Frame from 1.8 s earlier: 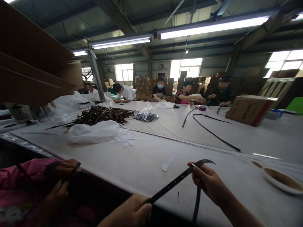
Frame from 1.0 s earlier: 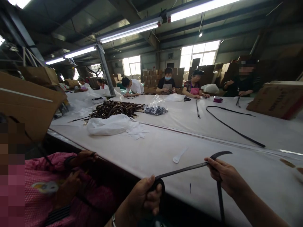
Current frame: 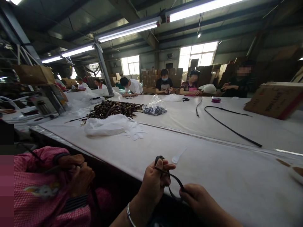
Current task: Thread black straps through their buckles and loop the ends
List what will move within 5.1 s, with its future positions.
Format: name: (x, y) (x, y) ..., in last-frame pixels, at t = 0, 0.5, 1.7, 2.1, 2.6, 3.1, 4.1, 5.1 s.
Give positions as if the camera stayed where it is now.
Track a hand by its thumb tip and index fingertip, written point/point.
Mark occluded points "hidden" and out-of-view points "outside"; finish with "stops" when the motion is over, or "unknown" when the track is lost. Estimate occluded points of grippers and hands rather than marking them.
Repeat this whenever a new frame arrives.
black leather strap: (169, 174) (169, 169) (172, 181) (173, 182) (174, 182) (174, 178) (164, 162) (151, 157)
left hand: (161, 158)/(166, 163) (160, 160)/(166, 160) (170, 193)/(168, 197) (172, 198)/(170, 201) (179, 195)/(179, 196) (174, 178)/(172, 183) (164, 169)/(159, 179) (137, 151)/(142, 153)
right hand: (181, 192)/(186, 203) (176, 194)/(181, 205) (185, 198)/(181, 195) (184, 200)/(180, 195) (182, 195)/(182, 193) (188, 185)/(188, 190) (186, 192)/(182, 168) (190, 194)/(187, 203)

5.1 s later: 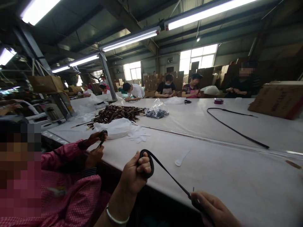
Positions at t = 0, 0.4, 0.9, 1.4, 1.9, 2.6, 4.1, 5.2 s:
black leather strap: (154, 159) (153, 158) (163, 163) (173, 177) (180, 188) (173, 176) (179, 196) (155, 165)
left hand: (140, 153)/(145, 155) (142, 147)/(146, 148) (168, 164)/(166, 159) (176, 188)/(176, 189) (174, 181)/(182, 202) (162, 168)/(172, 174) (181, 191)/(181, 204) (149, 162)/(154, 168)

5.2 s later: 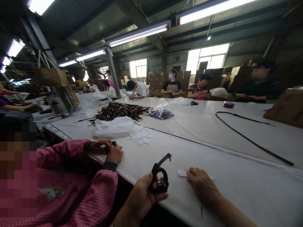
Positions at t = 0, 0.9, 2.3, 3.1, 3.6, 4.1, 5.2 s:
black leather strap: (159, 177) (177, 187) (185, 192) (175, 191) (177, 191) (177, 189) (185, 226)
translucent white plastic tag: (185, 173) (184, 180) (177, 190) (186, 205) (187, 208) (186, 211) outside
left hand: (152, 172)/(157, 179) (170, 181)/(174, 193) (182, 201)/(183, 202) (184, 216)/(186, 216) (183, 219)/(189, 218) (184, 220)/(189, 218) outside
right hand: (191, 177)/(187, 179) (181, 184)/(183, 192) (183, 200)/(178, 200) (186, 206)/(182, 196) (188, 207)/(184, 197) (186, 203)/(188, 213) (189, 208)/(196, 221)

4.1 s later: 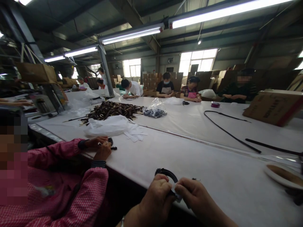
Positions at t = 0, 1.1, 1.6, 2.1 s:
black leather strap: (168, 175) (174, 203) hidden hidden
translucent white plastic tag: (175, 191) (179, 203) (180, 193) (182, 195)
left hand: (174, 199)/(177, 197) (186, 215)/(185, 215) unknown
right hand: (175, 186)/(177, 194) (177, 190)/(183, 199) (178, 183)/(183, 191) (176, 185)/(186, 193)

